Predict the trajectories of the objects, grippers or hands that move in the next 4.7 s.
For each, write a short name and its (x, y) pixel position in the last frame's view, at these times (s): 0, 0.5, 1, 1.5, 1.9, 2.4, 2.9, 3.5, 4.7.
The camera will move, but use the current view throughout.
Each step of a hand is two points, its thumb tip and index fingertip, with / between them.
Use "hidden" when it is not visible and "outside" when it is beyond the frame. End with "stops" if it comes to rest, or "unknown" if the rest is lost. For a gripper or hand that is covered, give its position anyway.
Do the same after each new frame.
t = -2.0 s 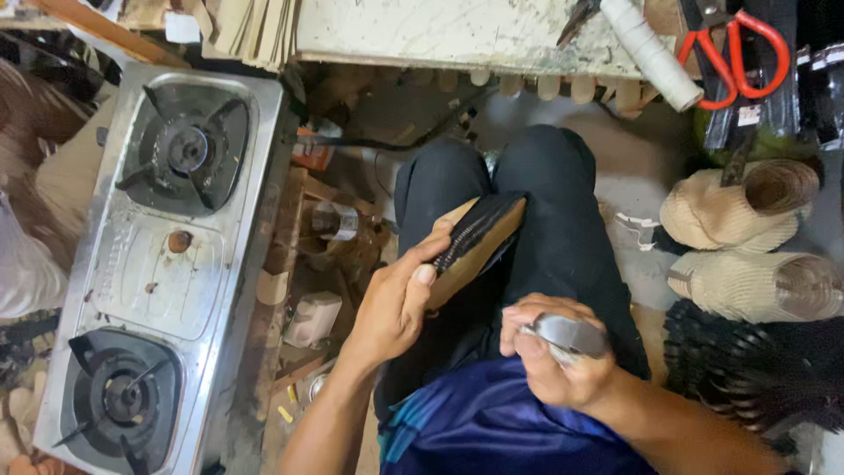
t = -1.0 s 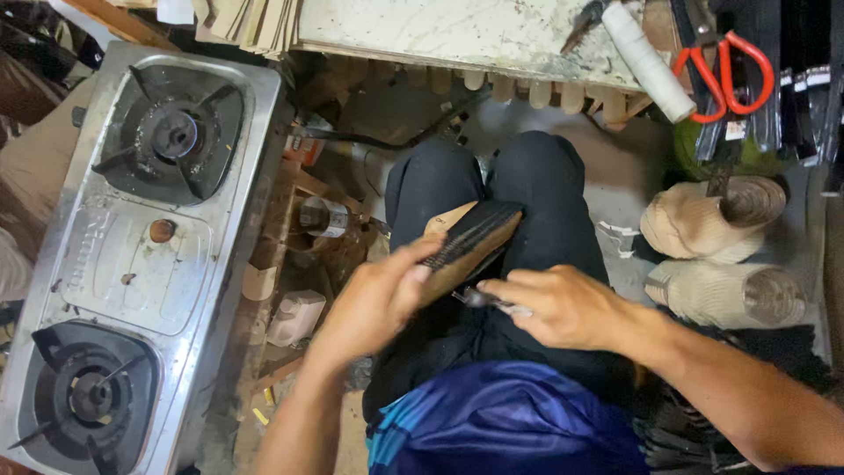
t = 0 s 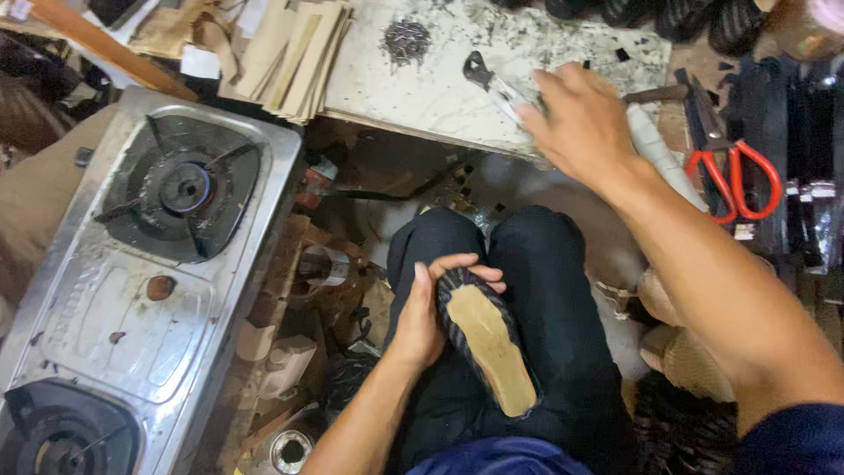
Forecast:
black woven shoe on a wooden last: (485, 340) (522, 324) (518, 329) (519, 330) (518, 333) (513, 339) (515, 341) (519, 348) (521, 375)
hammer with a white-wrapped handle: (653, 142) (657, 130) (628, 366) (807, 392) (744, 336) (538, 282) (565, 254) (643, 145) (648, 151)
left hand: (420, 257)/(480, 253) (516, 192)/(561, 233) (509, 207)/(546, 244) (503, 203)/(549, 240) (486, 202)/(550, 235) (477, 199)/(548, 212) (474, 200)/(542, 202) (515, 227)/(548, 227) (459, 256)/(509, 275)
right hand: (502, 99)/(524, 57) (658, 126)/(678, 87) (629, 386)/(608, 365) (751, 387)/(693, 363) (717, 373)/(665, 336) (546, 319)/(559, 290) (581, 293)/(590, 265) (631, 212)/(662, 172) (537, 444)/(563, 399)

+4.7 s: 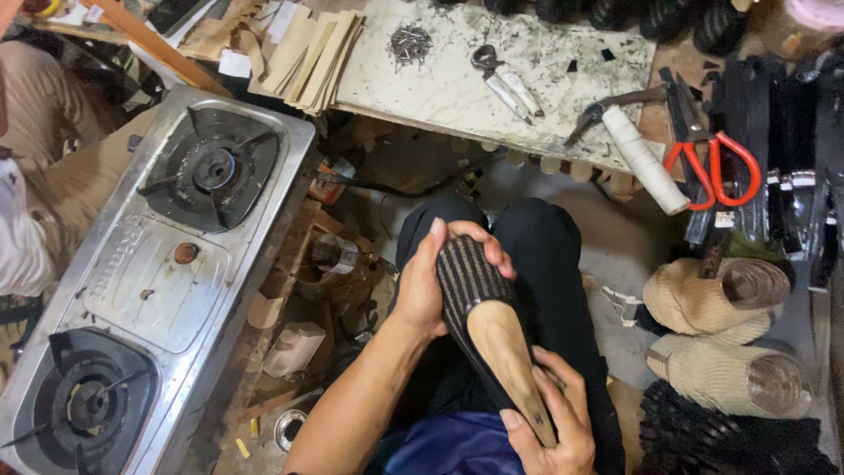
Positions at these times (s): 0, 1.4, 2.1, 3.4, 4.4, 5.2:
black woven shoe on a wooden last: (493, 336) (504, 342) (504, 352) (462, 323) (503, 350) (506, 335)
metal pincers with white-wrapped handles: (505, 82) (505, 82) (505, 82) (514, 69) (576, 352) (539, 362)
left hand: (437, 221)/(481, 240) (513, 354)/(514, 274) (514, 375)/(517, 303) (462, 317)/(453, 251) (515, 343)/(514, 263) (503, 320)/(502, 270)
right hand: (510, 411)/(535, 367) (537, 323)/(546, 291) (526, 351)/(541, 341) (513, 74)/(519, 41) (571, 364)/(566, 365) (526, 369)/(528, 366)

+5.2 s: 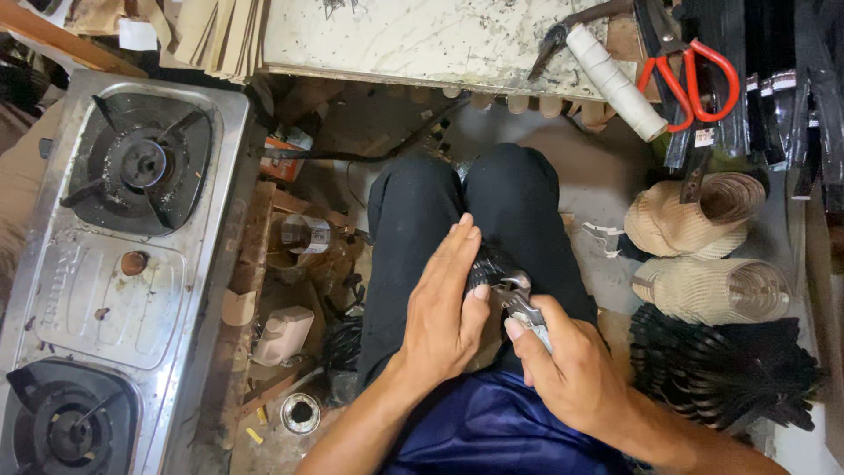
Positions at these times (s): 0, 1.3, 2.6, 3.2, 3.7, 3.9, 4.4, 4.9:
black woven shoe on a wooden last: (488, 301) (455, 341) (460, 314) (463, 310) (490, 272) (484, 245) (474, 224) (478, 218)
metal pincers with white-wrapped handles: (527, 317) (506, 384) (497, 309) (513, 307) (575, 297) (572, 306) (499, 278) (493, 264)
left hand: (483, 284)/(475, 232) (459, 364)/(459, 317) (457, 280)/(454, 255) (447, 265)/(449, 245) (500, 311)/(462, 241) (469, 290)/(450, 230) (449, 267)/(453, 228) (463, 241)/(470, 207)
right hand: (514, 329)/(516, 324) (498, 393)/(501, 365) (499, 333)/(513, 331) (495, 326)/(506, 307) (535, 334)/(542, 254) (542, 312)/(531, 260) (495, 289)/(481, 266) (511, 280)/(503, 242)

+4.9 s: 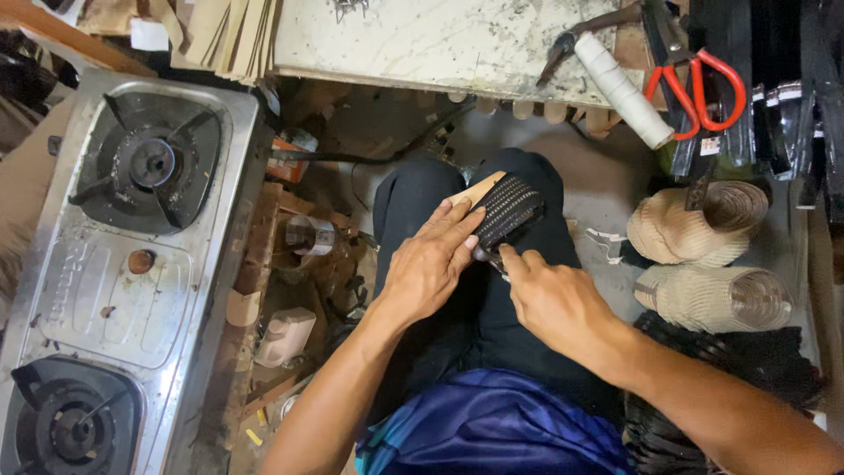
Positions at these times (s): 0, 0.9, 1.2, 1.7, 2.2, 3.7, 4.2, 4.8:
black woven shoe on a wooden last: (485, 222) (502, 213) (505, 216) (496, 223) (491, 221) (488, 251) (496, 274) (515, 302)
metal pincers with white-wrapped handles: (501, 268) (527, 250) (528, 252) (522, 272) (518, 261) (542, 243) (560, 245) (547, 262)
left hand: (471, 244)/(478, 211) (494, 234)/(504, 195) (497, 234)/(500, 195) (474, 259)/(486, 220) (475, 249)/(488, 216) (530, 216)/(537, 172) (525, 231)/(519, 166) (528, 271)/(525, 200)
right hand: (517, 284)/(509, 246) (542, 264)/(541, 230) (536, 267)/(531, 233) (520, 279)/(507, 265) (530, 276)/(527, 247) (548, 262)/(548, 231) (551, 253)/(554, 237) (568, 291)/(564, 230)

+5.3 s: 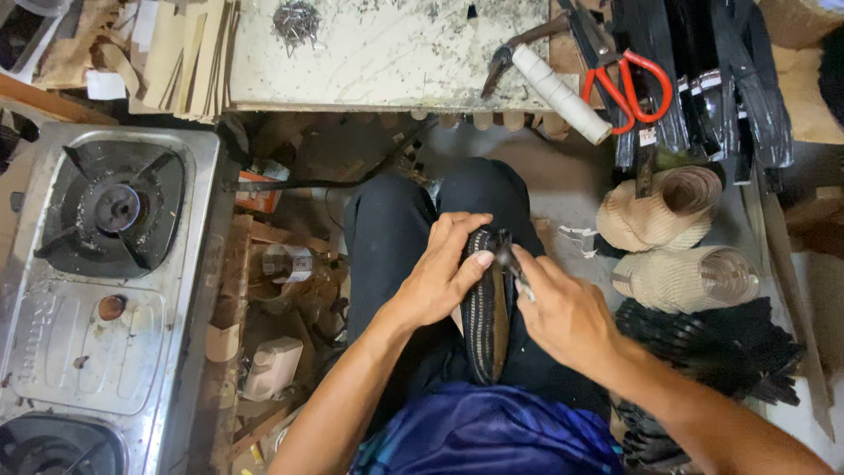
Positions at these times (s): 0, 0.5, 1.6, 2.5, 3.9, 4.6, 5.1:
black woven shoe on a wooden last: (483, 306) (486, 309) (492, 323) (482, 310) (401, 268) (410, 263) (413, 267)
metal pincers with white-wrapped handles: (517, 276) (521, 275) (517, 293) (526, 304) (441, 271) (430, 291) (427, 303)
left hand: (488, 261)/(487, 217) (494, 265)/(495, 220) (486, 278)/(489, 243) (460, 219)/(480, 230) (393, 272)/(390, 240) (393, 275)/(393, 248) (393, 284)/(394, 258)
right hand: (521, 295)/(518, 246) (531, 290)/(530, 245) (528, 322)/(526, 275) (510, 310)/(521, 294) (467, 293)/(443, 245) (443, 309)/(428, 257) (439, 323)/(428, 274)

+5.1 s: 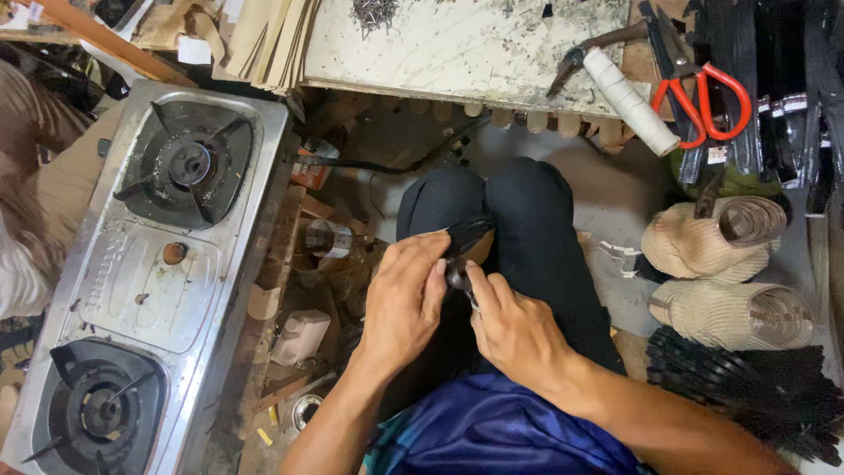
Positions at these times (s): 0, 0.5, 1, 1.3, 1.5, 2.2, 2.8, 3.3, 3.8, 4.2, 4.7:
black woven shoe on a wooden last: (462, 251) (459, 251) (447, 249) (446, 243) (438, 247) (452, 239) (464, 242) (462, 234) (472, 230) (487, 233) (484, 248)
metal pincers with white-wrapped handles: (467, 290) (467, 301) (483, 313) (465, 314) (449, 309) (462, 324) (500, 319) (534, 201) (457, 64) (496, 308) (479, 308)
left hand: (439, 265)/(444, 240) (440, 278)/(447, 250) (408, 274)/(415, 249) (420, 285)/(423, 255) (414, 289)/(416, 262) (404, 271)/(409, 244) (430, 281)/(435, 257) (421, 255)/(430, 233) (426, 262)/(432, 242) (436, 270)/(442, 249) (447, 294)/(449, 271)
right hand: (475, 311)/(471, 262) (471, 317)/(469, 280) (481, 322)/(478, 319) (467, 324)/(456, 319) (454, 328)/(446, 299) (459, 319)/(449, 320) (483, 317)/(467, 311) (525, 215)/(540, 214) (455, 78)/(457, 56) (496, 316)/(487, 302) (490, 335)/(485, 293)

